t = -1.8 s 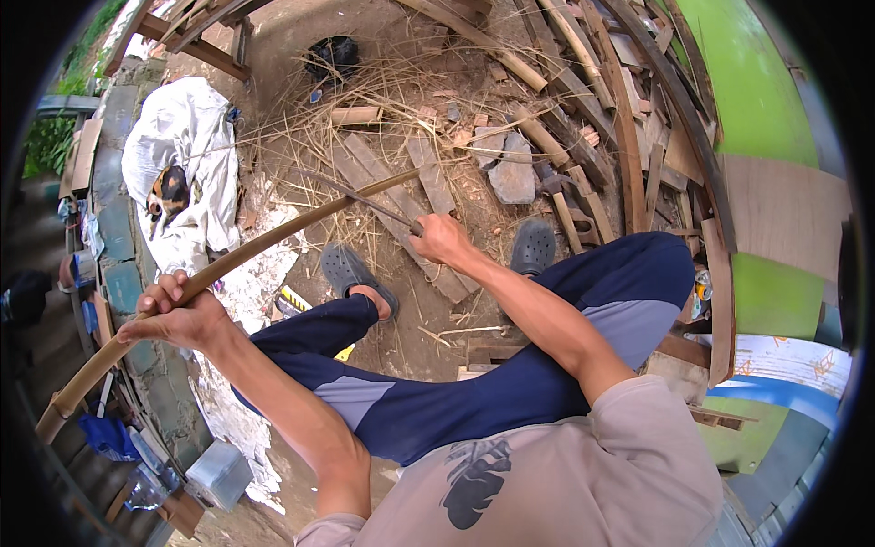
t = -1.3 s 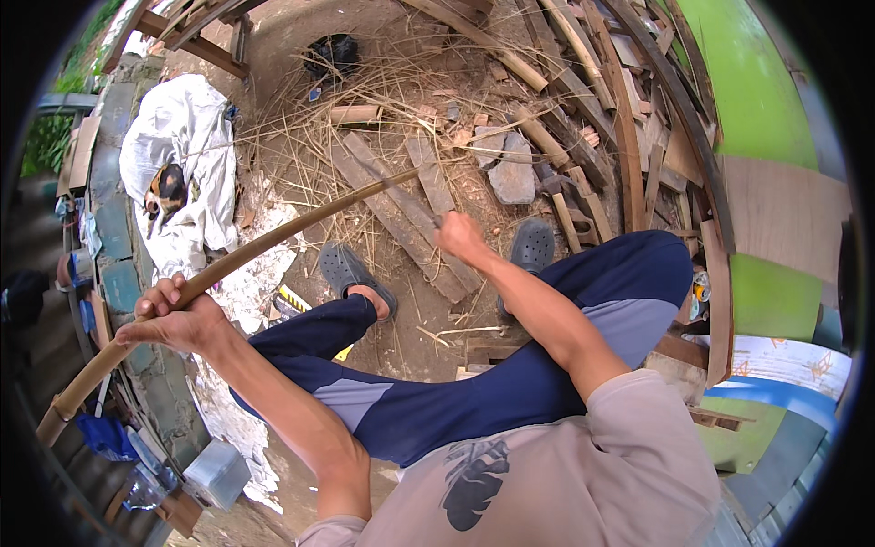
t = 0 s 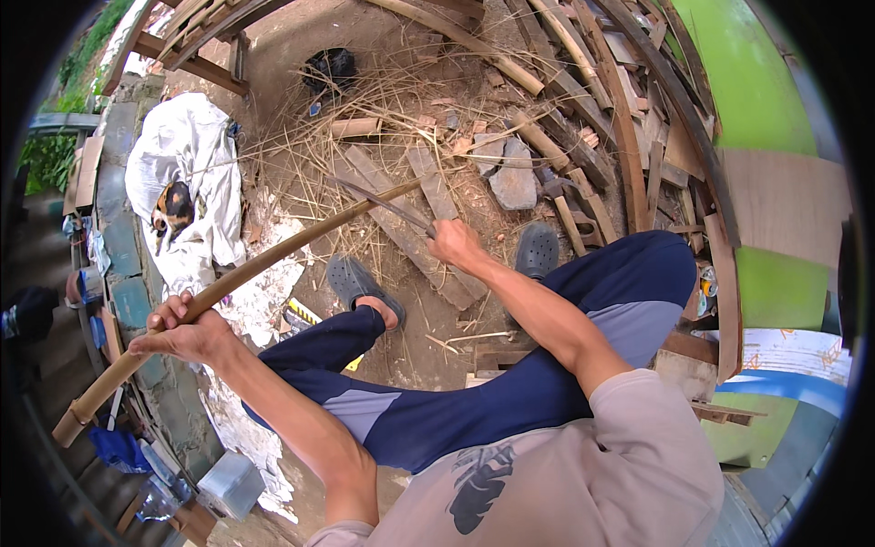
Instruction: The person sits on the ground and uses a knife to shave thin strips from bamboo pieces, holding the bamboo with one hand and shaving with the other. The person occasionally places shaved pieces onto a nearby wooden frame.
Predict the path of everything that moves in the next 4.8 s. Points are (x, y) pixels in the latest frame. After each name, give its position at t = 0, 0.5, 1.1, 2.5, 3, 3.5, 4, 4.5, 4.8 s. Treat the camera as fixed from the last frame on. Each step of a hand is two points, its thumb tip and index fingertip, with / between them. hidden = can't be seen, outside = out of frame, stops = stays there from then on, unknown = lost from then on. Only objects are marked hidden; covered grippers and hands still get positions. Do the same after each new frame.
long split bamboo strip: (257, 264) (253, 268) (221, 319) (269, 309) (281, 296) (280, 285) (270, 287) (269, 280) (264, 278)
machete with dark blade: (396, 211) (444, 196) (494, 202) (450, 217) (401, 225) (453, 217) (405, 219) (458, 208) (448, 201)
left hand: (133, 360)/(161, 321) (134, 356)/(154, 306) (138, 418)/(148, 353) (152, 416)/(190, 365) (149, 420)/(189, 373) (141, 414)/(178, 369) (141, 407)/(175, 369) (138, 398)/(173, 364) (133, 390)/(167, 354)
right hand: (441, 241)/(445, 237) (462, 229)/(474, 239) (505, 224)/(543, 255) (462, 244)/(479, 245) (446, 262)/(454, 257) (472, 247)/(479, 246) (448, 249)/(458, 243) (477, 239)/(485, 237) (476, 235)/(484, 232)

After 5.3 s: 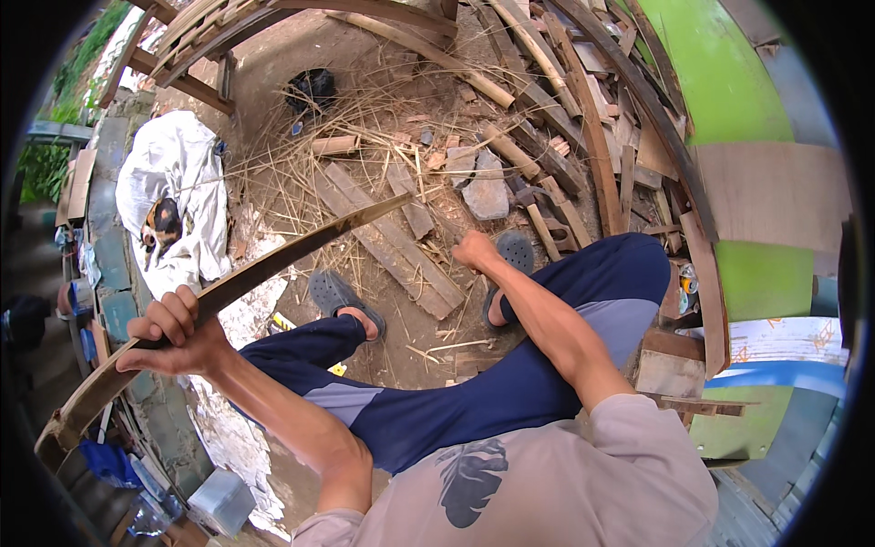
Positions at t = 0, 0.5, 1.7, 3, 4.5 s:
long split bamboo strip: (241, 282) (243, 287) (243, 289) (241, 294) (234, 307)
machete with dark blade: (443, 222) (433, 220) (412, 220) (398, 227) (380, 238)
left hand: (119, 374)/(158, 338) (123, 383)/(159, 344) (123, 382)/(154, 349) (125, 379)/(158, 336) (148, 412)/(165, 348)
right hand: (454, 249)/(463, 252) (451, 250)/(459, 247) (439, 243)/(447, 242) (432, 254)/(440, 252) (410, 276)/(419, 270)

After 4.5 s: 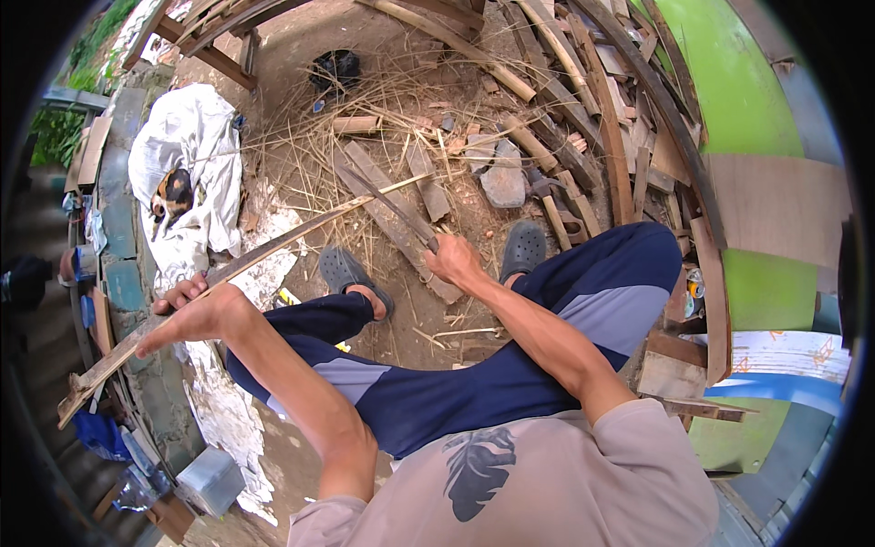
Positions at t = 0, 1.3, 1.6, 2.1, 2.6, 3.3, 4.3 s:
long split bamboo strip: (246, 261) (254, 248) (252, 247) (258, 243) (259, 237) (251, 242) (249, 242)
machete with dark blade: (398, 212) (410, 202) (445, 205) (456, 206) (450, 203) (447, 195) (460, 190)
left hand: (141, 365)/(168, 299) (132, 357)/(159, 297) (128, 353)/(157, 292) (127, 350)/(154, 292) (123, 338)/(156, 293) (124, 315)/(159, 290) (140, 288)/(156, 279)
right hand: (425, 252)/(435, 248) (443, 232)/(449, 230) (464, 231)/(471, 228) (478, 239)/(483, 240) (464, 235)/(469, 235) (455, 233)/(463, 232) (473, 219)/(482, 224)

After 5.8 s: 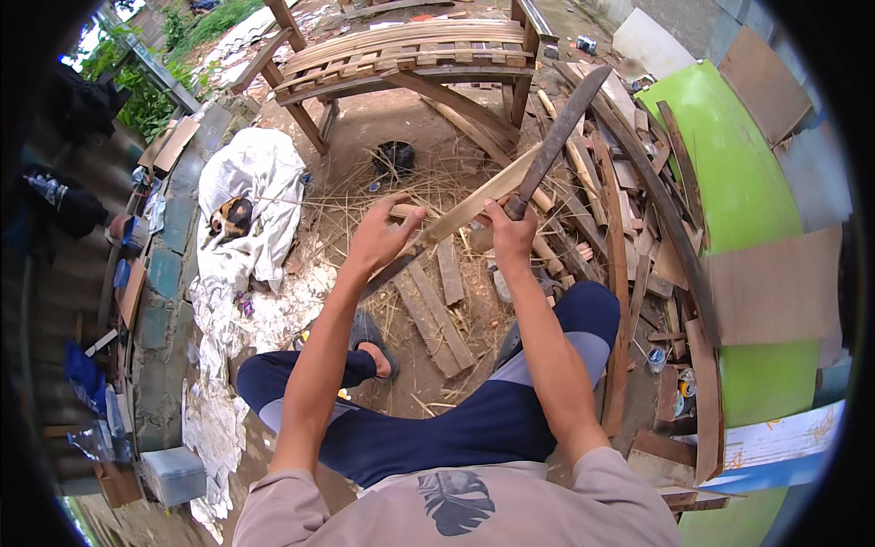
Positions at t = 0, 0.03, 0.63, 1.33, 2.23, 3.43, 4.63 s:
long split bamboo strip: (435, 232) (434, 235) (358, 258) (322, 280) (317, 255) (272, 219) (289, 291)
machete with dark blade: (551, 148) (549, 145) (539, 141) (481, 147) (470, 163) (493, 185) (366, 272)
left hand: (413, 213)/(398, 200) (423, 208)/(410, 200) (407, 224)/(395, 231) (390, 259)/(375, 262) (369, 245)/(355, 247) (208, 204)/(216, 187) (210, 303)/(240, 312)
right hand: (490, 201)/(500, 207) (487, 199)/(496, 206) (501, 194)/(509, 195) (477, 213)/(487, 210) (454, 227)/(465, 225) (483, 235)/(491, 237) (402, 316)/(419, 315)

